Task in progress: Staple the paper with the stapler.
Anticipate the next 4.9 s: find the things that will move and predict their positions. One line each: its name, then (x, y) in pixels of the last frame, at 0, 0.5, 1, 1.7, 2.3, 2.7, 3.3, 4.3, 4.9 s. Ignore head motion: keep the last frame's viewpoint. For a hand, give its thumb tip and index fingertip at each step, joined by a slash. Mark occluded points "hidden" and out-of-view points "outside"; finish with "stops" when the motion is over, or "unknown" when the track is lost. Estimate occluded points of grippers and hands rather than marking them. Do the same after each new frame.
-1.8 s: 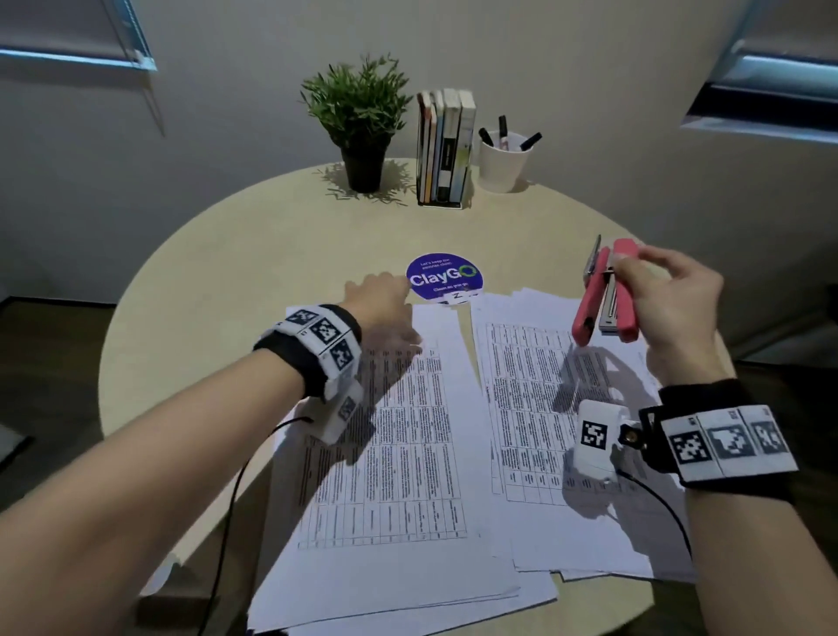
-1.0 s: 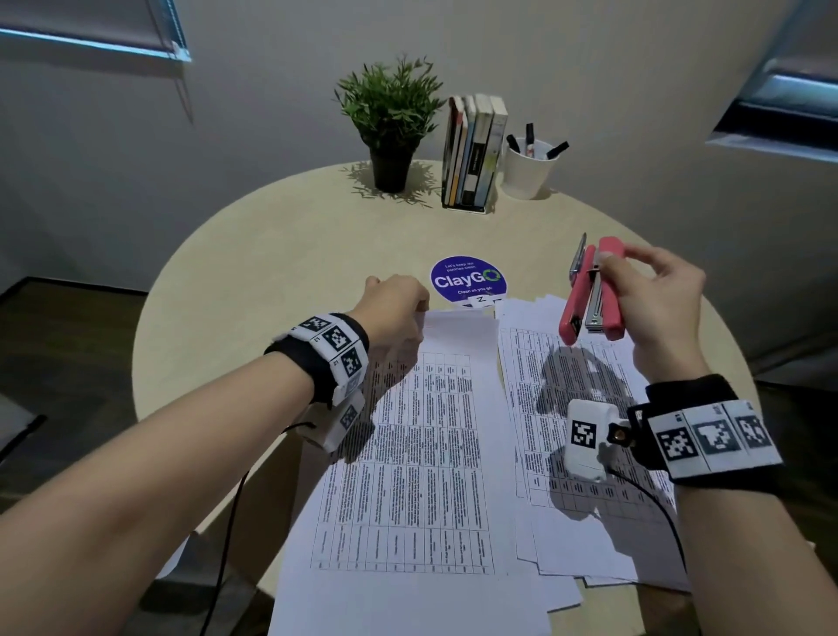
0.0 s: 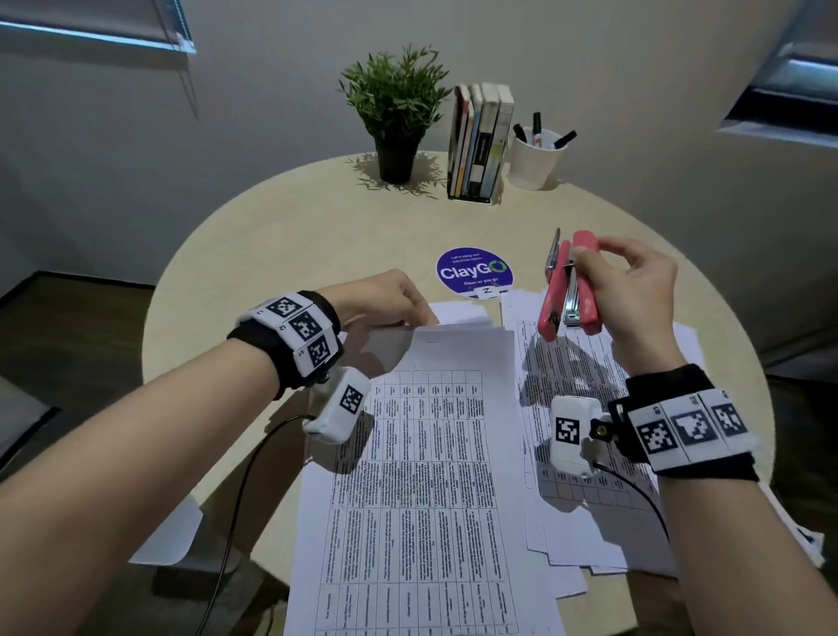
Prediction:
pink stapler: (571, 285) (556, 288) (548, 288) (546, 287) (474, 395) (458, 390) (455, 379) (530, 307) (604, 276)
printed paper set: (416, 488) (416, 487) (413, 493) (415, 488) (416, 494) (414, 480) (418, 477) (375, 433) (373, 310)
left hand: (422, 326)/(431, 334) (423, 374)/(438, 320) (413, 396)/(406, 349) (409, 345)/(421, 321) (409, 408)/(403, 383) (407, 414)/(419, 362) (408, 413)/(420, 360) (299, 309)/(305, 305) (303, 243)/(294, 241)
right hand: (570, 244)/(578, 238) (557, 251)/(564, 242) (551, 247)/(559, 237) (547, 247)/(554, 239) (459, 355)/(466, 356) (452, 343)/(464, 345) (446, 330)/(456, 333) (538, 271)/(543, 267) (621, 238)/(623, 235)

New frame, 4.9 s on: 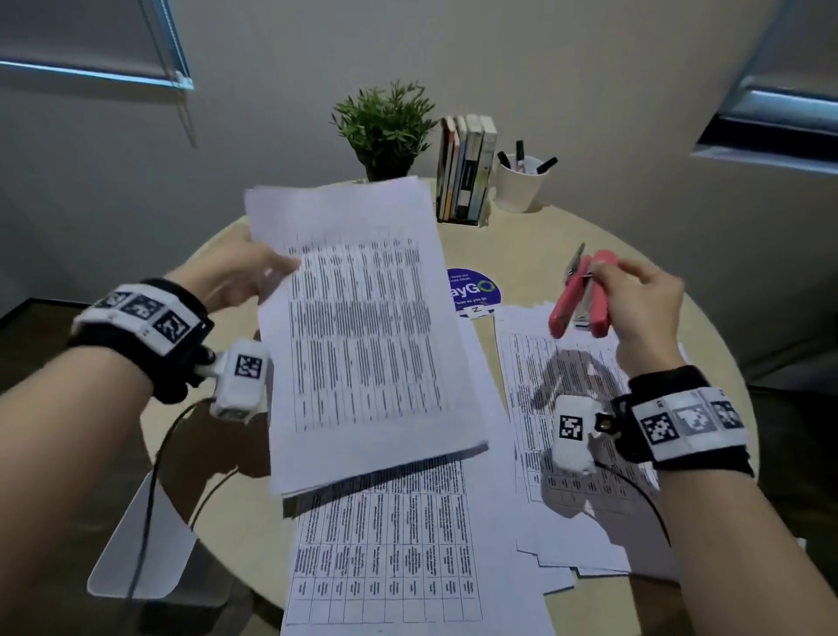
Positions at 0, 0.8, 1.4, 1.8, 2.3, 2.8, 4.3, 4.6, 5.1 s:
pink stapler: (584, 294) (580, 360) (559, 376) (539, 364) (437, 373) (432, 367) (500, 319) (604, 327) (626, 349)
printed paper set: (364, 330) (584, 428) (584, 428) (584, 428) (584, 428) (584, 428) (584, 428) hidden hidden
printed paper set: (393, 538) (395, 486) (390, 475) (388, 455) (386, 458) (387, 458) (408, 378) (519, 365) (555, 392)
bundle of printed sheets: hidden hidden hidden hidden hidden hidden (421, 584) (421, 584) (388, 424)
left hand: (296, 268)/(288, 266) (490, 342)/(474, 315) (404, 362)/(389, 351) (404, 399)/(391, 344) (398, 421)/(383, 356) (398, 421)/(384, 355) (345, 233)/(343, 237) (357, 361)/(345, 326) (389, 327)/(383, 296)
right hand: (598, 258)/(599, 255) (583, 328)/(586, 329) (549, 350)/(557, 364) (537, 339)/(532, 343) (424, 333)/(433, 342) (417, 329)/(430, 336) (488, 286)/(495, 319) (592, 297)/(603, 318) (610, 315)/(637, 348)

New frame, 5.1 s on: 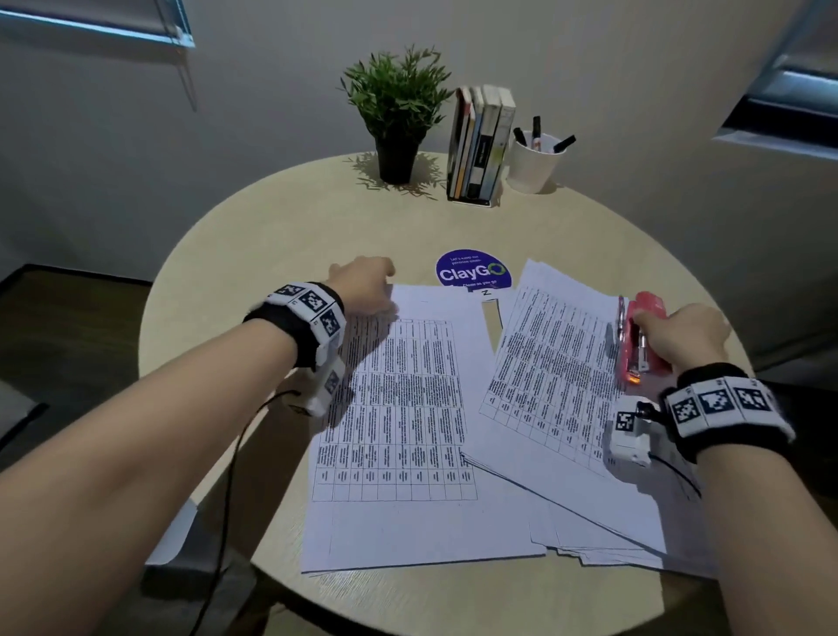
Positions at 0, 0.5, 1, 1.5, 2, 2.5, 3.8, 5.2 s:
pink stapler: (639, 340) (546, 326) (527, 347) (528, 349) (528, 349) (472, 339) (442, 357) (463, 344)
bundle of printed sheets: (395, 407) (405, 450) (401, 472) (397, 476) (402, 459) (401, 445) (400, 444) (375, 411)
left hand: (397, 308)/(392, 276) (418, 324)/(433, 321) (439, 325)/(416, 326) (417, 325)/(427, 313) (427, 323)/(435, 315) (416, 368)/(402, 328) (407, 392)/(385, 360) (329, 285)/(327, 283)
right hand: (626, 304)/(650, 339) (526, 295)/(544, 331) (521, 317)/(539, 339) (521, 321)/(544, 342) (520, 320)/(541, 345) (452, 310)/(480, 320) (427, 317)/(438, 322) (449, 313)/(446, 333)

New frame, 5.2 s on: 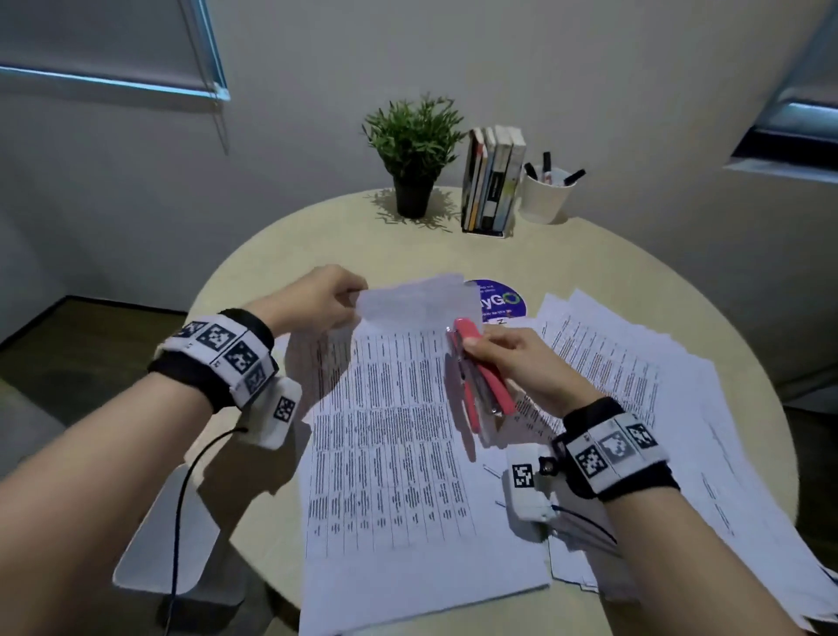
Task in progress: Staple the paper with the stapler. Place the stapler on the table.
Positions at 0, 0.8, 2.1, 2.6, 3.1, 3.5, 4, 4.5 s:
pink stapler: (479, 374) (652, 380) (154, 356) (117, 448) (115, 477) (129, 492) (135, 502) (134, 503)
bundle of printed sheets: (395, 439) (577, 406) (600, 408) stops
left hand: (351, 317)/(349, 316) (484, 381)/(475, 355) (112, 327)/(128, 341) (73, 444)/(95, 432) (88, 490)/(103, 475) (102, 497)/(113, 476) (105, 505)/(123, 471) (105, 490)/(118, 476)
right hand: (466, 344)/(463, 363) (643, 348)/(653, 372) (140, 341)/(151, 344) (85, 445)/(119, 432) (85, 471)/(115, 457) (101, 484)/(115, 476) (111, 494)/(130, 487) (113, 494)/(129, 489)

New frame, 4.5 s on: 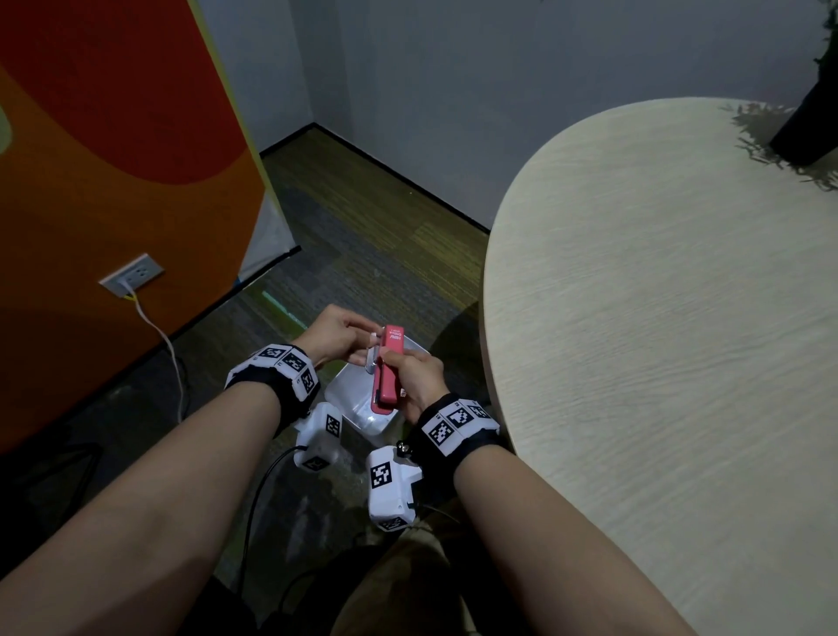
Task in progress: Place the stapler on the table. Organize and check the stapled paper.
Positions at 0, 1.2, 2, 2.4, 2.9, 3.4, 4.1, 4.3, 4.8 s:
pink stapler: (389, 367) (393, 366) (405, 300) (694, 281) (827, 302) (708, 232) (688, 242) stops
left hand: (372, 344)/(380, 335) (355, 322)/(358, 324) (391, 277)/(388, 279) (670, 223)/(653, 242) (770, 316)/(731, 298) (705, 217)/(646, 212) outside outside outside
right hand: (380, 353)/(385, 350) (382, 355)/(391, 350) (382, 269)/(398, 280) (661, 240)/(659, 253) (812, 302)/(814, 309) outside outside outside outside

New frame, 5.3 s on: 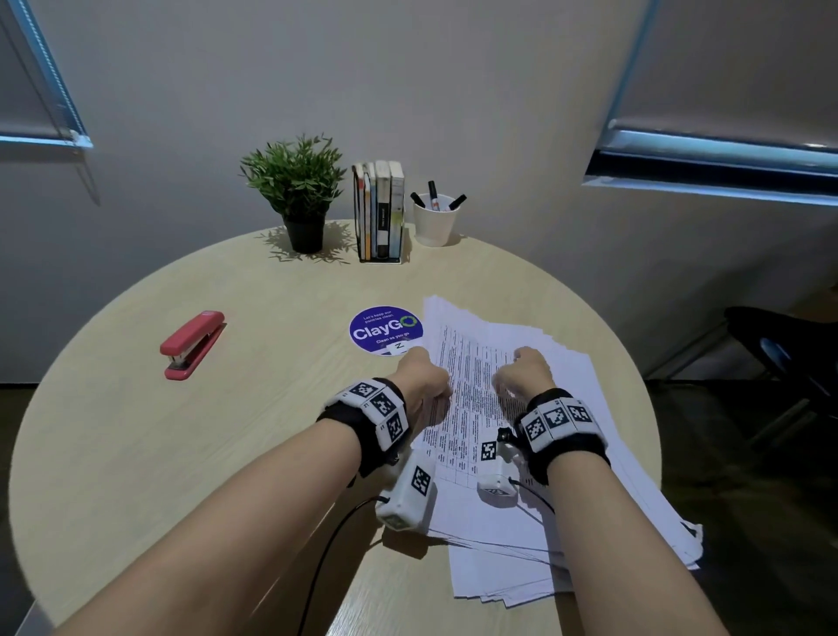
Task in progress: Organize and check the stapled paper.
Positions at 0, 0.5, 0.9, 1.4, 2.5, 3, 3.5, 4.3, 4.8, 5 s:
bundle of printed sheets: (474, 407) (420, 356) (362, 232) (327, 249) (313, 329) (294, 311) (295, 337) (281, 363) (271, 433) (274, 432)
left hand: (448, 387)/(435, 374) (386, 322)/(389, 307) (325, 200)/(305, 171) (267, 251)/(262, 251) (222, 280)/(226, 271) (218, 275)/(218, 256) (245, 302)/(252, 283) (241, 352)/(237, 348) (237, 384)/(217, 342) (362, 371)/(351, 359)
right hand: (500, 384)/(507, 365) (496, 345)/(489, 320) (437, 225)/(448, 208) (419, 333)/(423, 332) (469, 303)/(475, 282) (457, 294)/(469, 266) (457, 295)/(502, 226) (393, 354)/(392, 350) (531, 378)/(534, 360) (540, 401)/(547, 392)

